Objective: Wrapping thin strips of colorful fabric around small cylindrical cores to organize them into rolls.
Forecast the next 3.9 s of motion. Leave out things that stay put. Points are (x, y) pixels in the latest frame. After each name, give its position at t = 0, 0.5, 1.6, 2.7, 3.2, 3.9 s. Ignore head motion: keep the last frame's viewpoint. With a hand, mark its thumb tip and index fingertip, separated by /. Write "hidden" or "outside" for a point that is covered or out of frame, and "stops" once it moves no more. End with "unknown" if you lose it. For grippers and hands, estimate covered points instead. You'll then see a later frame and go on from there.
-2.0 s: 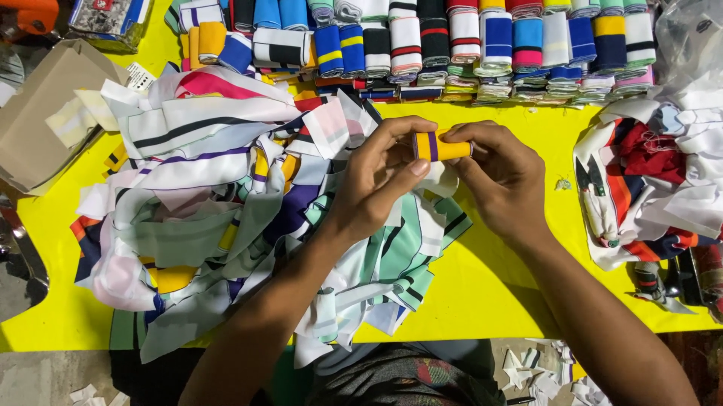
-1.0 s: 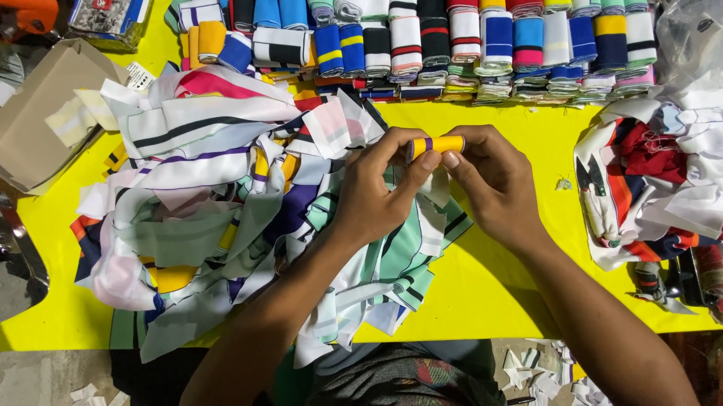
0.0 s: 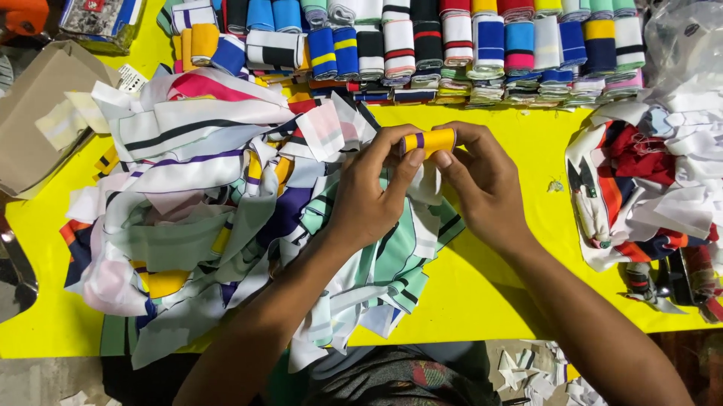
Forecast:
left hand: (413, 155)/(420, 134) (421, 161)/(424, 132) (424, 165)/(419, 126) (421, 158)/(425, 132) (419, 158)/(423, 136) (426, 158)/(422, 137)

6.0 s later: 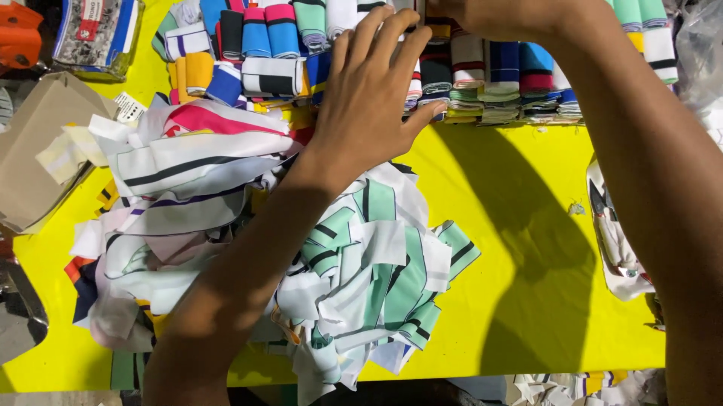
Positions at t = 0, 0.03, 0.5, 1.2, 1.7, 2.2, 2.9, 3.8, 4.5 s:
white fabric strip with black stripe: (413, 214) (413, 214) (413, 214) (413, 214) (409, 201) (435, 195) (529, 170) (548, 133) (445, 102)
left hand: (446, 100)/(428, 31) (445, 100)/(427, 31) (444, 94)/(426, 25) (439, 101)/(423, 38) (402, 190)/(401, 174) (419, 188)/(426, 175) (411, 196)/(406, 190) (408, 220)/(412, 198) (357, 144)/(385, 118)

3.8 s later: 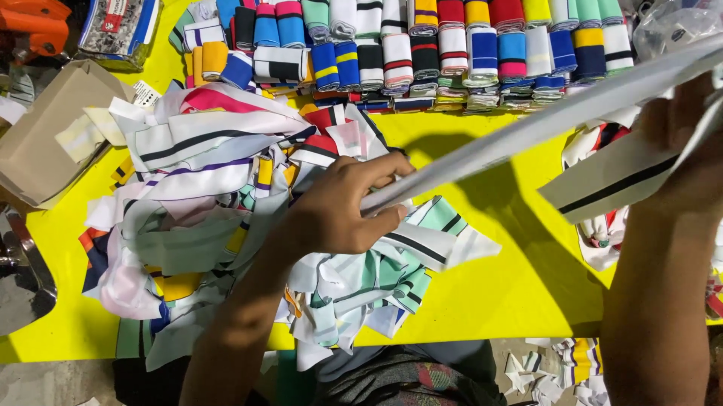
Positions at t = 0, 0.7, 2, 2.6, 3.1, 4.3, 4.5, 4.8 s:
white fabric strip with black stripe: (542, 124) (442, 92) (452, 113) (487, 180) (455, 199) (441, 200) stops
left hand: (406, 214)/(410, 192) (356, 138)/(384, 114) (375, 163)/(365, 81) (418, 231)/(443, 212) (443, 216)/(445, 201) (432, 183)/(430, 132) (421, 172)/(431, 144) (411, 158)/(430, 145)
right hand: outside/(721, 91) (539, 141)/(537, 113) (505, 187)/(492, 186) (552, 139)/(534, 135) (475, 199)/(466, 180) (454, 186)/(425, 148) (442, 183)/(423, 159) (442, 184)/(423, 161)

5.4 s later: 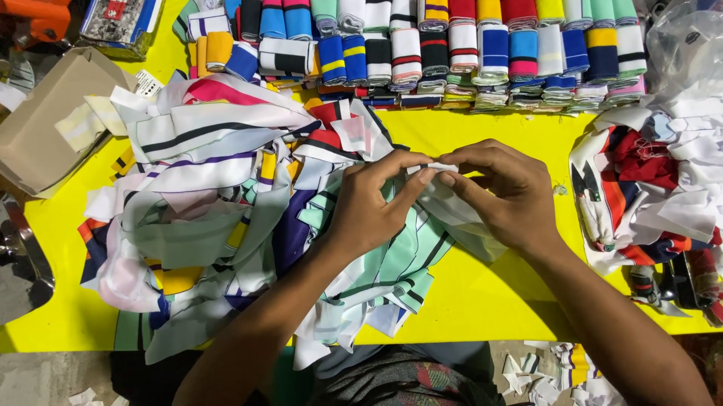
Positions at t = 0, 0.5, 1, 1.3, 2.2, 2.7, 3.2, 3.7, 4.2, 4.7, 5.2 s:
left hand: (425, 173)/(435, 162) (432, 179)/(435, 168) (427, 174)/(429, 165) (426, 172)/(428, 169) (429, 173)/(430, 168) (425, 172)/(428, 163) (424, 172)/(429, 161) (410, 174)/(430, 172) (430, 179)/(436, 172) (429, 179)/(431, 164) (424, 174)/(429, 166)
right hand: (447, 178)/(443, 155) (451, 177)/(448, 164) (450, 180)/(446, 161) (452, 177)/(444, 162) (453, 178)/(442, 169) (451, 179)/(443, 165) (458, 174)/(449, 157) (462, 179)/(453, 170) (452, 180)/(453, 158) (448, 181)/(440, 168) (448, 181)/(440, 168)

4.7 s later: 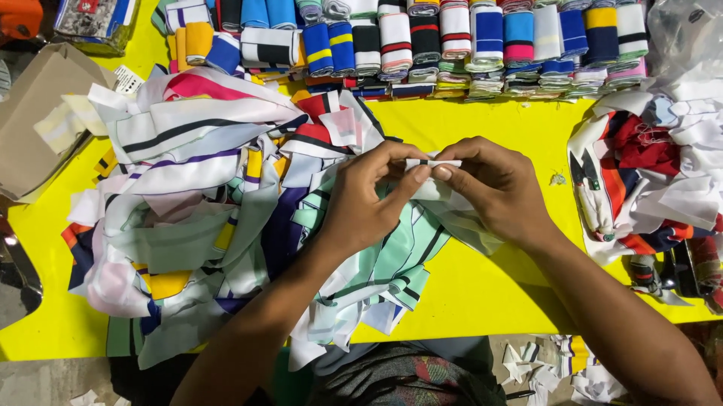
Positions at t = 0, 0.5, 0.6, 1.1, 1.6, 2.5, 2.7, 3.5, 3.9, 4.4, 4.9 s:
left hand: (423, 173)/(424, 157) (417, 168)/(422, 159) (421, 172)/(423, 159) (418, 169)/(425, 158) (412, 172)/(427, 165) (421, 169)/(422, 160) (421, 169)/(423, 160) (412, 173)/(425, 163) (421, 171)/(425, 155) (422, 168)/(421, 158) (404, 166)/(423, 162)
right hand: (443, 174)/(434, 160) (442, 175)/(434, 160) (444, 175)/(435, 160) (449, 173)/(442, 153) (463, 170)/(441, 161) (442, 177)/(432, 158) (443, 178)/(434, 160) (457, 179)/(437, 162) (442, 180)/(432, 157) (445, 175)/(435, 158) (450, 177)/(442, 161)

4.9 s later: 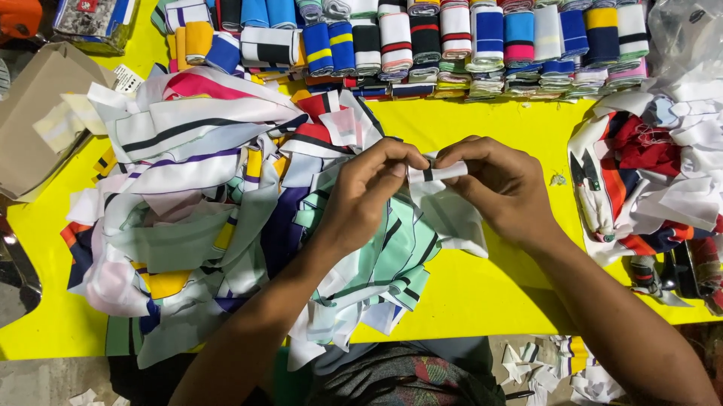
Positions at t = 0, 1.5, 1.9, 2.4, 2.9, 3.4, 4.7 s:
left hand: (404, 166)/(423, 162) (419, 170)/(426, 156) (410, 168)/(423, 161) (421, 170)/(421, 142) (426, 176)/(421, 160) (424, 171)/(425, 160) (421, 171)/(422, 158)

